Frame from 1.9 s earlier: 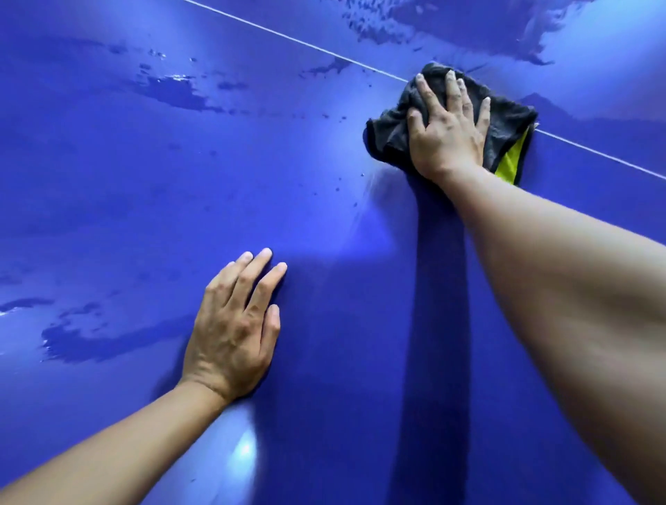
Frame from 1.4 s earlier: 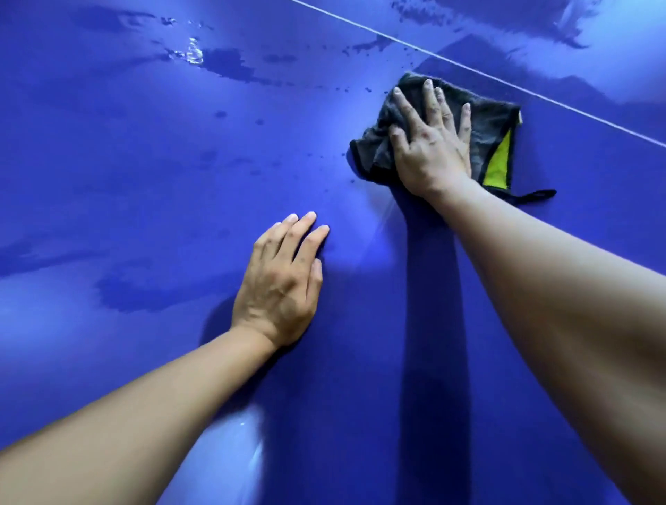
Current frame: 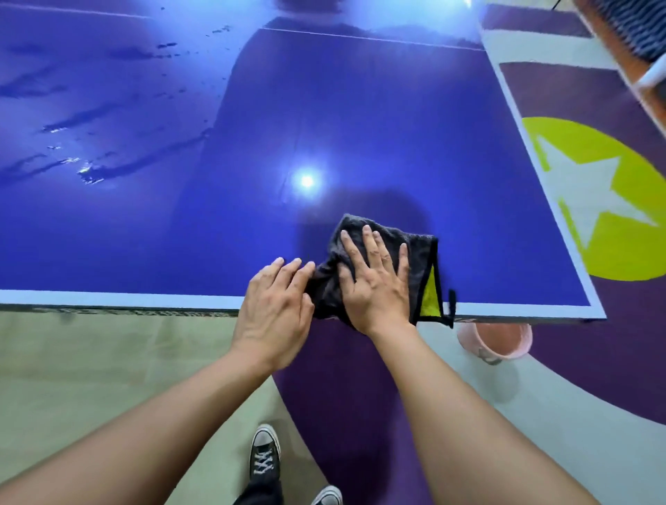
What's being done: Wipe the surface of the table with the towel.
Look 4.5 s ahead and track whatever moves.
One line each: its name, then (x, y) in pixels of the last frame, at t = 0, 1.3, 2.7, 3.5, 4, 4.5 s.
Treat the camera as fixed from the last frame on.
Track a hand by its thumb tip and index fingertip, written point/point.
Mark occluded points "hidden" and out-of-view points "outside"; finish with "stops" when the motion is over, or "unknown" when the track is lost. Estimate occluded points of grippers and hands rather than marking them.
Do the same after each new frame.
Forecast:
gray towel with yellow-green lining: (378, 271) (465, 100) (293, 46) (473, 69) (306, 65) (303, 44)
left hand: (307, 290)/(309, 261) (356, 86)/(350, 78) (301, 102)/(296, 89) (307, 97)/(298, 91) (276, 112)/(268, 100) (271, 110)/(265, 99)
right hand: (344, 264)/(347, 232) (442, 91)/(449, 77) (272, 46)/(264, 32) (456, 65)/(464, 52) (282, 72)/(276, 51) (285, 42)/(282, 29)

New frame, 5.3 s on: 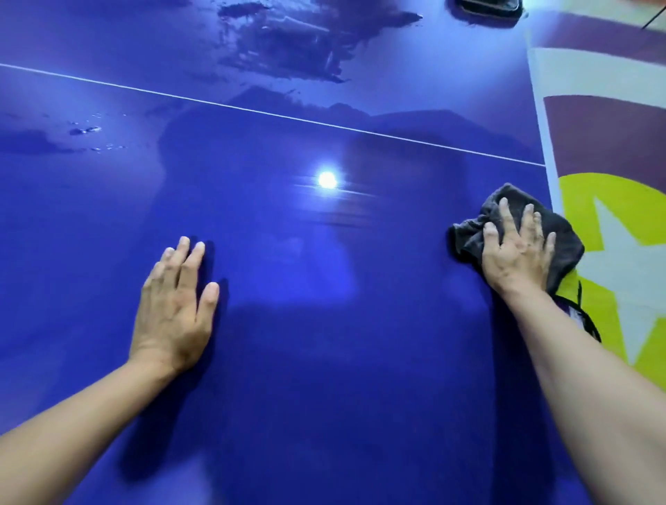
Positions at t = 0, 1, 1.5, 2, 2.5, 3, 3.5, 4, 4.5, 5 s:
gray towel with yellow-green lining: (518, 237) (370, 241) (379, 264) (304, 294) (508, 415) (529, 285) outside outside (404, 413) outside
left hand: (211, 285)/(199, 251) (184, 388)/(192, 341) (187, 387)/(187, 344) (170, 393)/(178, 376) (368, 424)/(369, 376) (363, 415)/(368, 373) (352, 441)/(362, 399) outside outside outside
right hand: (489, 227)/(507, 205) (341, 242)/(349, 209) (343, 262)/(353, 226) (273, 303)/(269, 264) (476, 408)/(488, 365) (508, 279)/(520, 250) outside/(528, 487) outside (357, 406)/(379, 362) outside/(515, 469)

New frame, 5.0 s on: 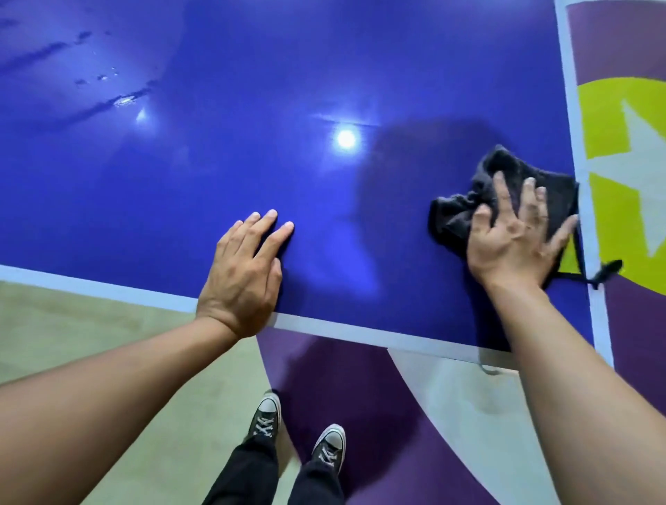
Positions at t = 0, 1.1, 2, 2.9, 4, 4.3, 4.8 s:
gray towel with yellow-green lining: (510, 213) (247, 161) (134, 201) (279, 270) (87, 230) (89, 188) (154, 69)
left hand: (272, 257)/(282, 226) (54, 190)/(54, 163) (47, 190)/(55, 164) (140, 257)/(152, 224) outside/(3, 180) outside/(5, 128) (29, 31)/(53, 30)
right hand: (483, 209)/(503, 178) (220, 167)/(226, 130) (92, 211)/(102, 171) (250, 277)/(260, 236) (45, 241)/(60, 193) (54, 192)/(69, 151) (122, 69)/(140, 39)

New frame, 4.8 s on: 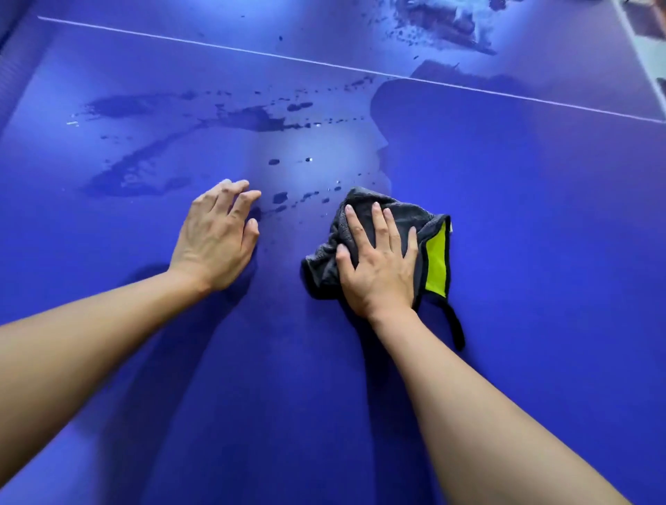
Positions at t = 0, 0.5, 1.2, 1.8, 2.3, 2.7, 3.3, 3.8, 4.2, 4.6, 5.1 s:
gray towel with yellow-green lining: (383, 248) (375, 93) (334, 172) (297, 393) (256, 451) (267, 275) (305, 87) (288, 94) (231, 240) (164, 444) (146, 360)
left hand: (252, 220)/(249, 199) (256, 162)/(256, 137) (254, 158)/(258, 138) (159, 391)/(167, 342) (125, 424)/(138, 390) (158, 271)/(167, 247) (188, 178)/(191, 154) (184, 176)/(191, 155) (139, 208)/(153, 187) outside/(3, 363) outside/(16, 321)
right hand: (344, 247)/(355, 209) (343, 90)/(350, 65) (298, 177)/(304, 145) (246, 407)/(256, 353) (200, 463)/(205, 405) (221, 280)/(226, 236) (270, 89)/(275, 63) (255, 96)/(260, 70) (186, 252)/(191, 210) (102, 474)/(104, 412) (95, 377)/(96, 322)

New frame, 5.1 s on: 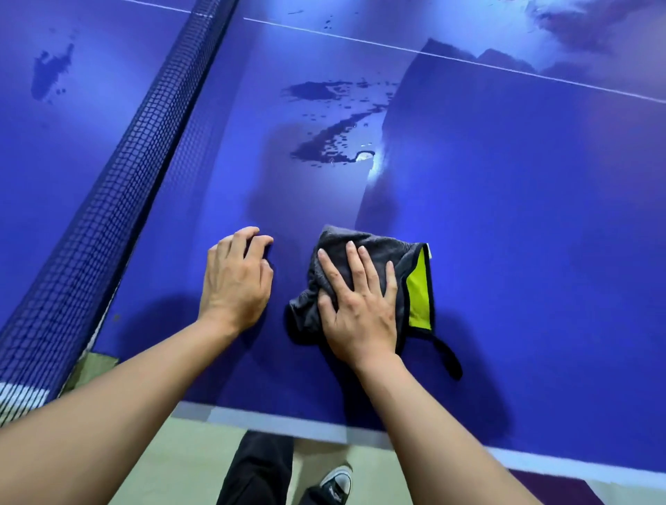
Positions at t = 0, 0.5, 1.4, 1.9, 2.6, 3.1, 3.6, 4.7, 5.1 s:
gray towel with yellow-green lining: (364, 284) (395, 124) (348, 104) (304, 285) (336, 211) (384, 74) (258, 43) (330, 106) (237, 209)
left hand: (261, 261)/(263, 246) (269, 119)/(266, 101) (261, 117)/(263, 97) (206, 266)/(205, 239) (224, 230)/(216, 202) (227, 150)/(220, 123) (226, 154)/(222, 124) (197, 211)/(192, 180) (153, 290)/(136, 256)
right hand: (325, 293)/(326, 251) (366, 122)/(371, 97) (316, 110)/(316, 82) (260, 305)/(255, 262) (300, 213)/(305, 178) (354, 66)/(370, 49) (233, 49)/(230, 24) (301, 105)/(311, 79) (208, 237)/(193, 200)

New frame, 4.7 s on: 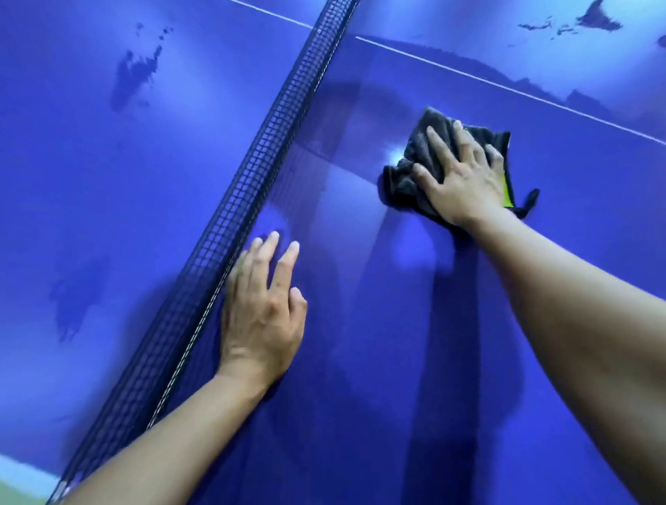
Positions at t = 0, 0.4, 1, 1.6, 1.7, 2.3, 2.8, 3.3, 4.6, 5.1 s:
gray towel with yellow-green lining: (452, 170) (331, 293) (365, 163) (258, 367) (255, 408) outside outside outside outside (635, 207)
left hand: (286, 290)/(285, 249) (226, 388)/(210, 338) (220, 376)/(203, 335) (152, 460)/(138, 407) (148, 475)/(137, 422) outside/(399, 469) outside/(572, 451) (564, 307)/(545, 269) (493, 207)/(481, 178) (487, 204)/(482, 185)
right hand: (418, 165)/(432, 132) (294, 324)/(282, 273) (327, 163)/(332, 127) (199, 390)/(202, 332) (192, 435)/(201, 375) outside/(534, 472) outside outside outside (620, 194)/(635, 165)

